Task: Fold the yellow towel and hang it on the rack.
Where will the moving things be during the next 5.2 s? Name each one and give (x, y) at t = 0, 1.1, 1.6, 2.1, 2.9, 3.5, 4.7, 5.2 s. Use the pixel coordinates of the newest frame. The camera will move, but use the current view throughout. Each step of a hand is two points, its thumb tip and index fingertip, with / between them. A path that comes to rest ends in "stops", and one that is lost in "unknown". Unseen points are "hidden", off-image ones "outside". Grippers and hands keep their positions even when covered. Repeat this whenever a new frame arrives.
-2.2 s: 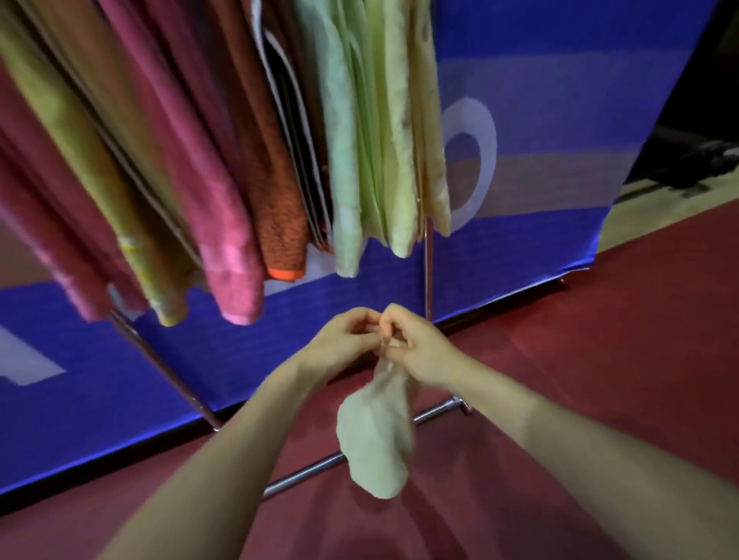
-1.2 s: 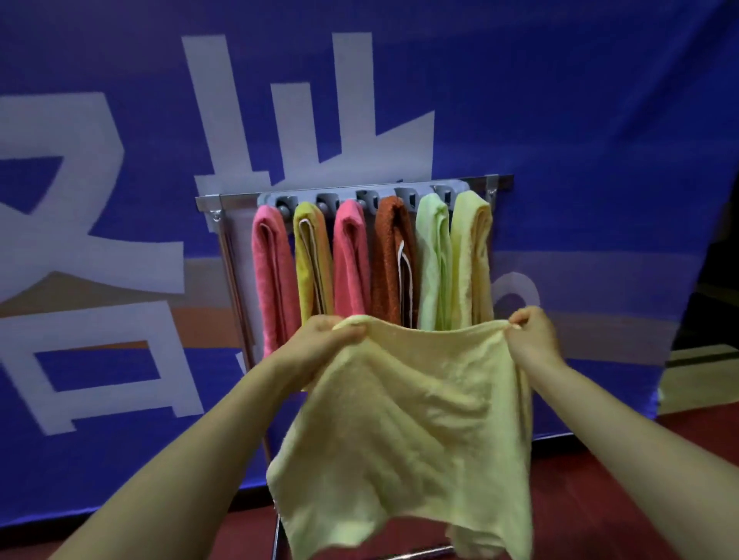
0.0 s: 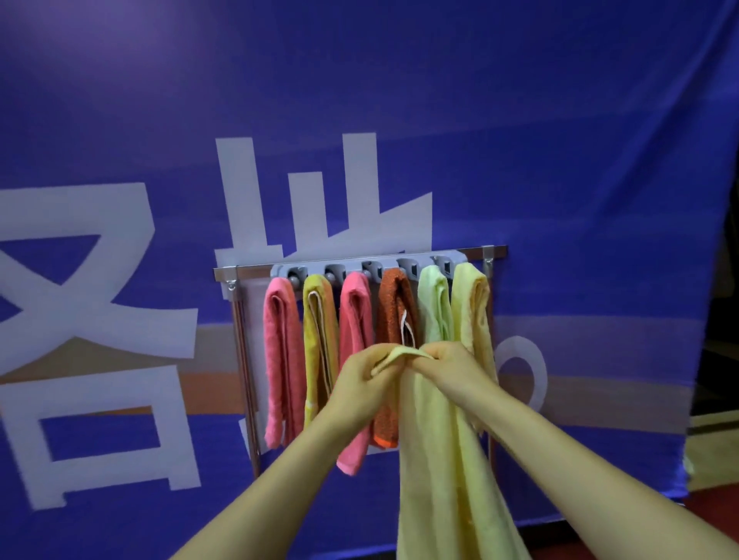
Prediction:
pale yellow towel: (448, 485) (372, 458) (399, 498) (428, 496) (407, 484) (419, 451) (419, 454) (442, 445)
left hand: (408, 358)/(421, 350) (274, 302)/(284, 319) (318, 356)/(318, 369) (397, 360)/(396, 374) (382, 349)/(397, 354) (395, 382)/(373, 383) (384, 376)/(420, 347) (395, 385)/(436, 372)
right hand: (401, 357)/(425, 373) (470, 387)/(486, 408) (438, 374)/(444, 380) (400, 349)/(398, 352) (397, 357)/(393, 353) (418, 309)/(414, 307) (452, 304)/(448, 306) (445, 306)/(441, 307)

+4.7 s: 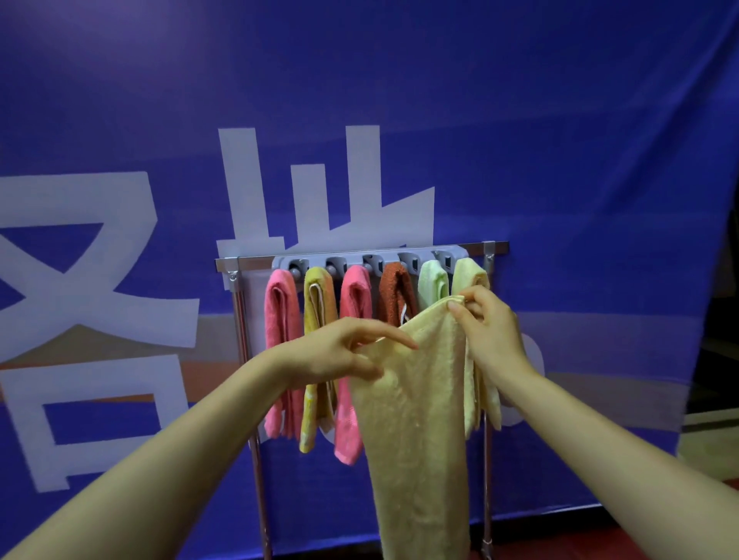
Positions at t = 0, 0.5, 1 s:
pale yellow towel: (416, 445) (439, 436) (418, 436)
left hand: (383, 369)/(419, 341) (393, 378)/(434, 366) (427, 318)/(402, 331)
right hand: (451, 299)/(448, 301) (444, 301)/(441, 302) (433, 300)/(428, 303)

